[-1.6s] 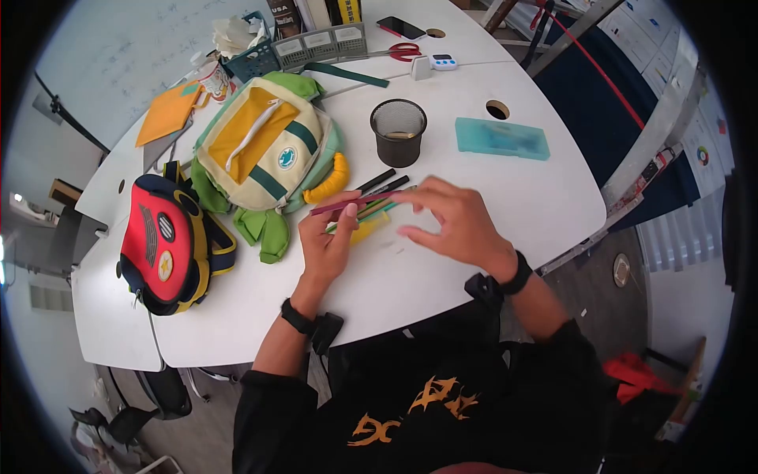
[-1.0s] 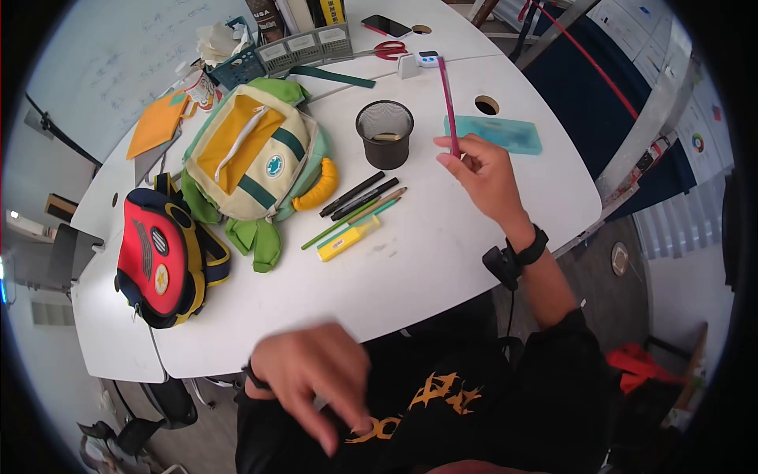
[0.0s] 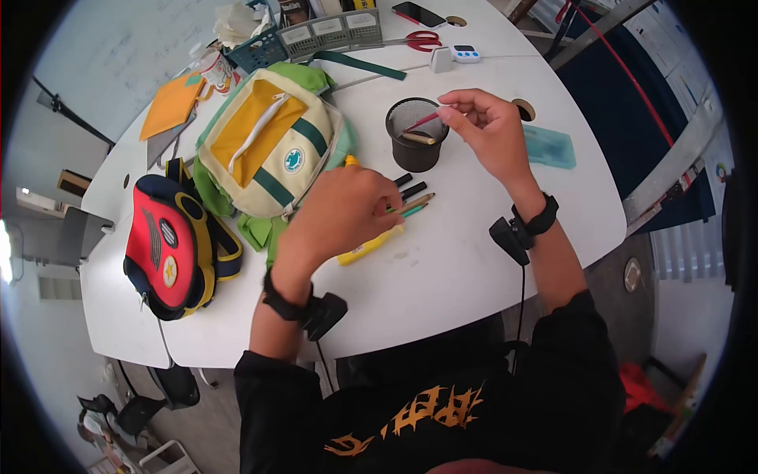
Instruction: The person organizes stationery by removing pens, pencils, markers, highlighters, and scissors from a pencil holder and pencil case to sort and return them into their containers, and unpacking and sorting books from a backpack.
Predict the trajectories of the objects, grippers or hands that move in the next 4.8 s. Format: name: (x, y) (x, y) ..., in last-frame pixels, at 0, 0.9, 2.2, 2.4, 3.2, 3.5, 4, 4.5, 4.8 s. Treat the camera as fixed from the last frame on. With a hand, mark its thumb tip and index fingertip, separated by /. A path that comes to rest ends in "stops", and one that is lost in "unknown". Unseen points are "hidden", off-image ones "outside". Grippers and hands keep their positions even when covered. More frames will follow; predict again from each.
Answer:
pink pencil: (431, 117) (429, 170) (409, 187) (409, 187) (409, 187) (409, 187) (406, 175) stops
tan wooden pencil: (411, 204) (407, 184) (380, 164) stops
black marker: (399, 181) (399, 181) (383, 219) (389, 213) (389, 202) (387, 181) (349, 165) (364, 174) (364, 174)
black marker with white label: (407, 192) (407, 192) (395, 230) (393, 225) (397, 214) (385, 218) (395, 202) (425, 206) (422, 203)
left hand: (394, 225)/(388, 211) (398, 209)/(391, 200) (345, 163)/(336, 151) (329, 154)/(321, 144) (357, 223)/(354, 207) (352, 201)/(350, 180) (335, 160)/(326, 145) (363, 173)/(359, 148) (379, 200)/(376, 169)
right hand: (441, 114)/(442, 101) (414, 175)/(414, 129) (421, 224)/(419, 204) (422, 217)/(421, 199) (422, 201)/(418, 188) (425, 199)/(419, 188) (435, 173)/(424, 161) (450, 150)/(442, 149) (450, 151)/(441, 148)

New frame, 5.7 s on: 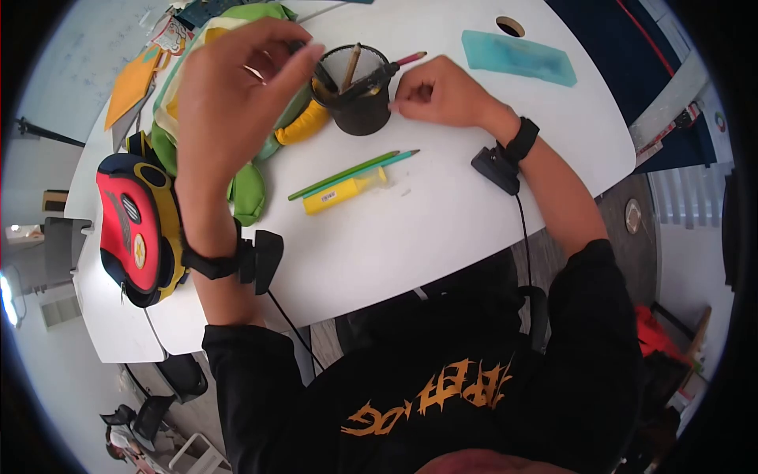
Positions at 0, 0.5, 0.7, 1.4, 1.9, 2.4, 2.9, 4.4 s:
green pencil: (343, 174) (343, 172) (357, 171) (359, 158) (350, 119) (282, 54) (320, 72) (330, 87)
teal pencil: (360, 173) (358, 172) (370, 170) (369, 164) (337, 133) (344, 154) (345, 152) (166, 50)
left hand: (313, 53)/(300, 44) (318, 79)/(305, 68) (311, 67)/(293, 52) (262, 58)/(257, 63) (293, 123)/(291, 110) (234, 49)/(234, 38) (296, 59)/(288, 45) (149, 32)/(167, 0)
right hand: (395, 112)/(404, 107) (409, 159)/(399, 145) (416, 150)/(409, 137) (422, 145)/(421, 135) (410, 132)/(410, 126) (410, 142)/(410, 136) (410, 142)/(410, 140) (422, 39)/(391, 105)

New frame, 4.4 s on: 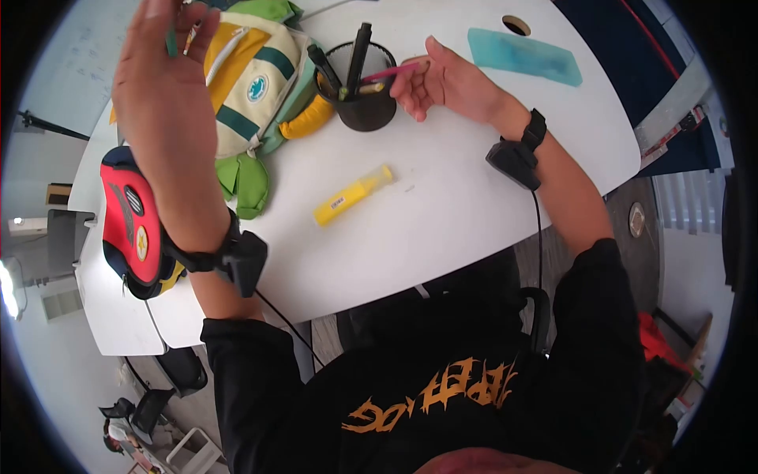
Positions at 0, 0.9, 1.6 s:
teal pencil: (172, 41) (316, 41) (364, 56)
left hand: (155, 23)/outside (346, 57)/(340, 48) (340, 66)/(332, 57)
right hand: (428, 34)/(397, 100) (404, 61)/(394, 110) (404, 175)/(388, 151)

